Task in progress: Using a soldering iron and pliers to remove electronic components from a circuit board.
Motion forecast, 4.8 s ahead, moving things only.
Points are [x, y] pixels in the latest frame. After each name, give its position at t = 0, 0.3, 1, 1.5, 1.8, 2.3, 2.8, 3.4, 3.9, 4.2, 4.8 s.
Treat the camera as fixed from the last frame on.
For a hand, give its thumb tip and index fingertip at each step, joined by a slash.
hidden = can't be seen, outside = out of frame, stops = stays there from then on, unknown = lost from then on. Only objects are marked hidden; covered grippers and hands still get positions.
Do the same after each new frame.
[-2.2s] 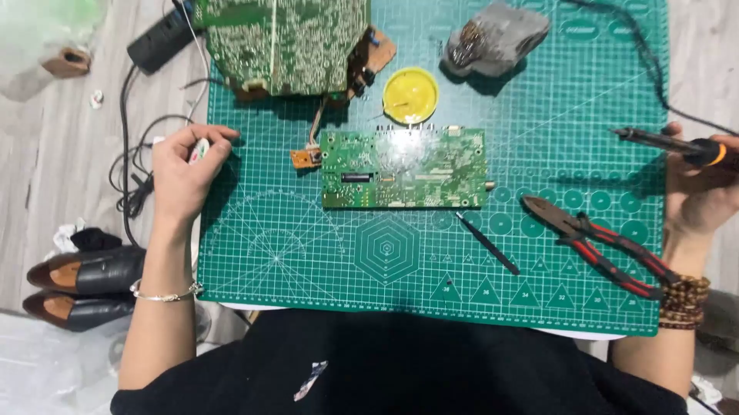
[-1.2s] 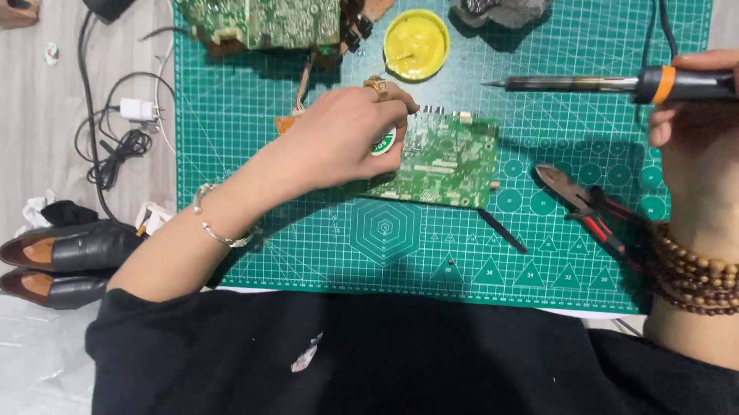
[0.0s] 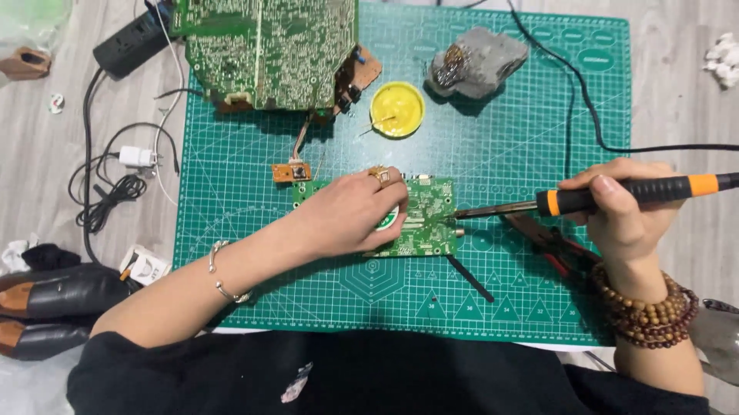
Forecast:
black and orange soldering iron: [577, 199] [578, 203] [558, 214] [541, 219] [540, 222] [540, 215] [543, 213] [537, 210] [541, 210] stops
left hand: [397, 216]/[396, 201] [402, 215]/[399, 206] [402, 233]/[400, 218] [404, 232]/[402, 220] [406, 232]/[406, 218] [403, 232]/[399, 215] [403, 229]/[403, 214] [401, 229]/[402, 212] [397, 222]/[394, 207] [383, 222]/[386, 206] [391, 223]/[388, 208]
right hand: [601, 184]/[573, 185] [604, 188]/[578, 188] [575, 196]/[546, 203] [557, 200]/[531, 204] [558, 200]/[532, 205] [554, 202]/[534, 201] [555, 200]/[536, 197] [551, 194]/[536, 193] [562, 190]/[544, 193] [572, 190]/[551, 192] [568, 191]/[551, 195]

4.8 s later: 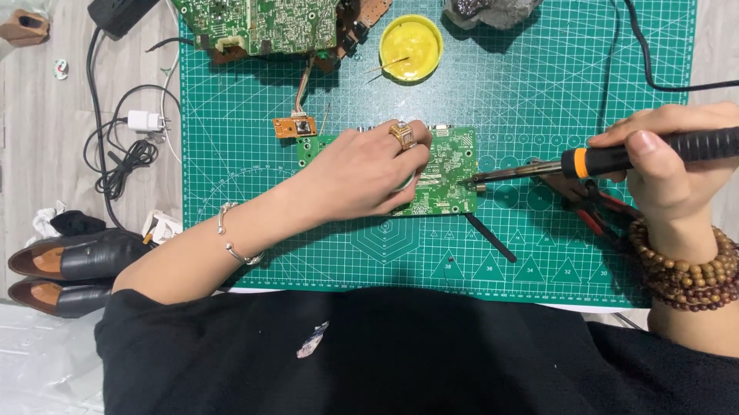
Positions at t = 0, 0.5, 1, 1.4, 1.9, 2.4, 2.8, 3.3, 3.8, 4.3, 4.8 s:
black and orange soldering iron: [600, 160] [598, 162] [597, 163] [601, 165] [600, 170] [585, 180] [591, 178] [585, 179] stops
left hand: [415, 175]/[413, 158] [413, 175]/[410, 158] [412, 178]/[410, 160] [413, 176]/[410, 160] [413, 177]/[408, 160] [412, 183]/[409, 166] [423, 198]/[424, 179] stops
right hand: [637, 133]/[612, 137] [633, 135]/[610, 137] [630, 140]/[604, 140] [637, 138]/[613, 139] [635, 145]/[607, 143] [601, 160]/[587, 156] [610, 157]/[593, 154] [602, 159]/[585, 155] stops

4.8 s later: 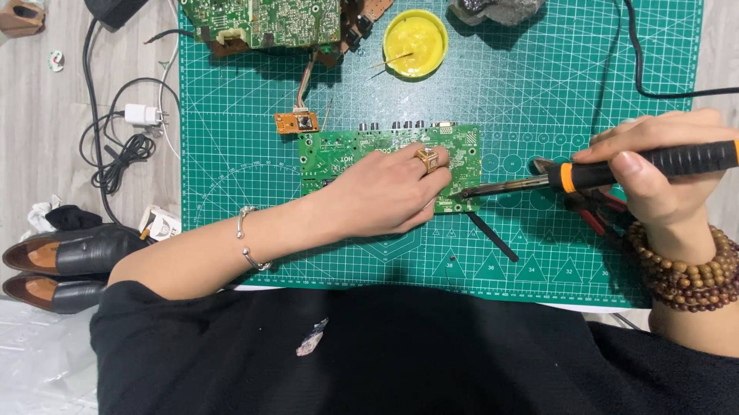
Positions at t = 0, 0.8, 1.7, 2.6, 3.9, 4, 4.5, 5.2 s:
black and orange soldering iron: [590, 174] [590, 176] [589, 176] [593, 176] [604, 175] [609, 174] stops
small solder spool with green label: hidden hidden hidden hidden [406, 176] [408, 177] [425, 198] [438, 198]
left hand: [430, 193]/[432, 175] [430, 193]/[431, 176] [432, 193]/[432, 176] [424, 181]/[426, 159] [416, 165]/[413, 149] [416, 165]/[416, 148] [426, 198]/[439, 174] [443, 189]/[446, 174]
right hand: [611, 152]/[591, 147] [606, 154]/[589, 149] [608, 154]/[589, 148] [612, 153]/[594, 149] [631, 150]/[607, 149] [638, 150]/[612, 147] stops

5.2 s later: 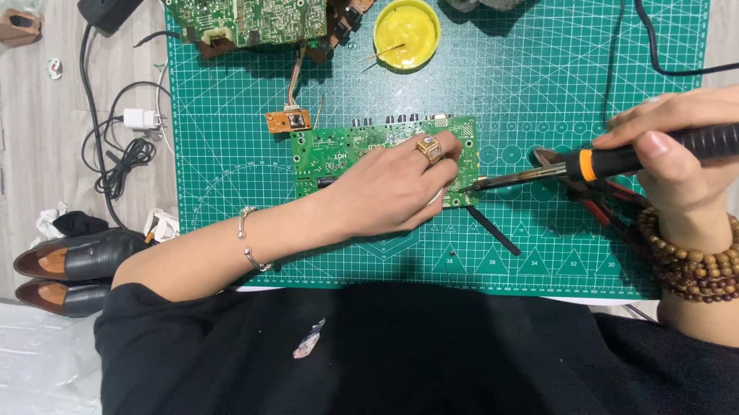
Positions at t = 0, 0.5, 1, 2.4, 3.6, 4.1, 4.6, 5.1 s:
black and orange soldering iron: [608, 161] [607, 161] [610, 159] [695, 56] [636, 28] [655, 9] [671, 6] [624, 23]
left hand: [439, 187]/[441, 171] [441, 186]/[446, 167] [444, 186]/[450, 169] [362, 90]/[359, 75] [358, 78]/[361, 66] [361, 76]/[358, 66] [366, 70]/[365, 58] [355, 90]/[354, 83]
right hand: [639, 137]/[613, 134] [641, 137]/[609, 136] [638, 137]/[612, 135] [712, 61]/[702, 21] [635, 13]/outside [631, 20]/outside [642, 19]/outside [617, 14]/outside

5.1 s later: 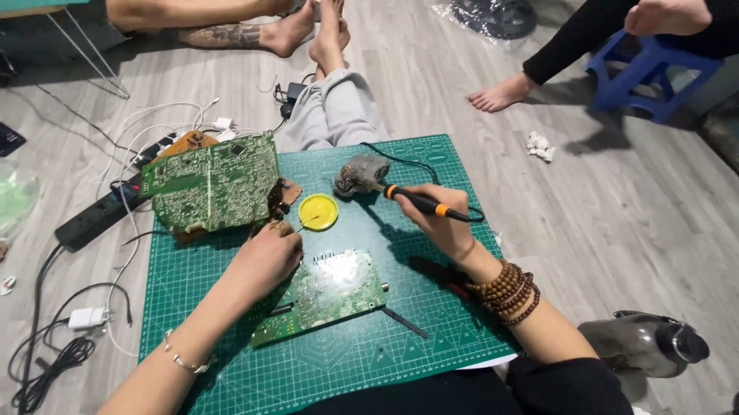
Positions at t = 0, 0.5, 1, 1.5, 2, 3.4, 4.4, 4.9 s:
black and orange soldering iron: [404, 197] [413, 187] [449, 168] [449, 162] [418, 181] [419, 183] [442, 220] [447, 221]
left hand: [295, 252]/[295, 250] [301, 245]/[299, 243] [298, 243]/[297, 243] [298, 240]/[297, 240] [298, 241]/[298, 240] [299, 246]/[291, 239] [293, 239]/[289, 232] [303, 218]/[303, 239]
right hand: [399, 194]/[404, 189] [408, 188]/[408, 176] [450, 162]/[446, 156] [458, 153]/[450, 151] [419, 179]/[416, 168] [417, 184]/[416, 172] [451, 197]/[446, 209] [466, 198]/[457, 211]

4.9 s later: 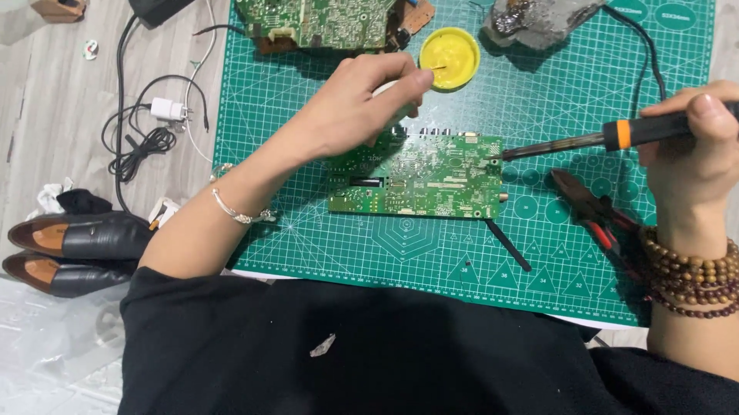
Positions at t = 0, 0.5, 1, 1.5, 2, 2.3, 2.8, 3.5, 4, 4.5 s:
black and orange soldering iron: [635, 133] [634, 128] [634, 129] [638, 128] [639, 124] [635, 122] [624, 123] [622, 125] [621, 126] [633, 127]
left hand: [427, 80]/[414, 111] [406, 95]/[403, 105] [398, 84]/[395, 73] [409, 87]/[406, 80] [416, 98]/[411, 90] [422, 102]/[402, 83] [412, 126]/[398, 103] [400, 107]/[392, 94] [402, 113]/[395, 96] [405, 113]/[400, 103]
right hand: [706, 103]/[665, 120] [654, 108]/[672, 101] [652, 112]/[670, 104] [683, 106]/[671, 108] [715, 97]/[675, 111] [699, 93]/[661, 111] [674, 93]/[648, 107] [671, 96]/[645, 110] [668, 97]/[639, 112] [690, 96]/[661, 110]

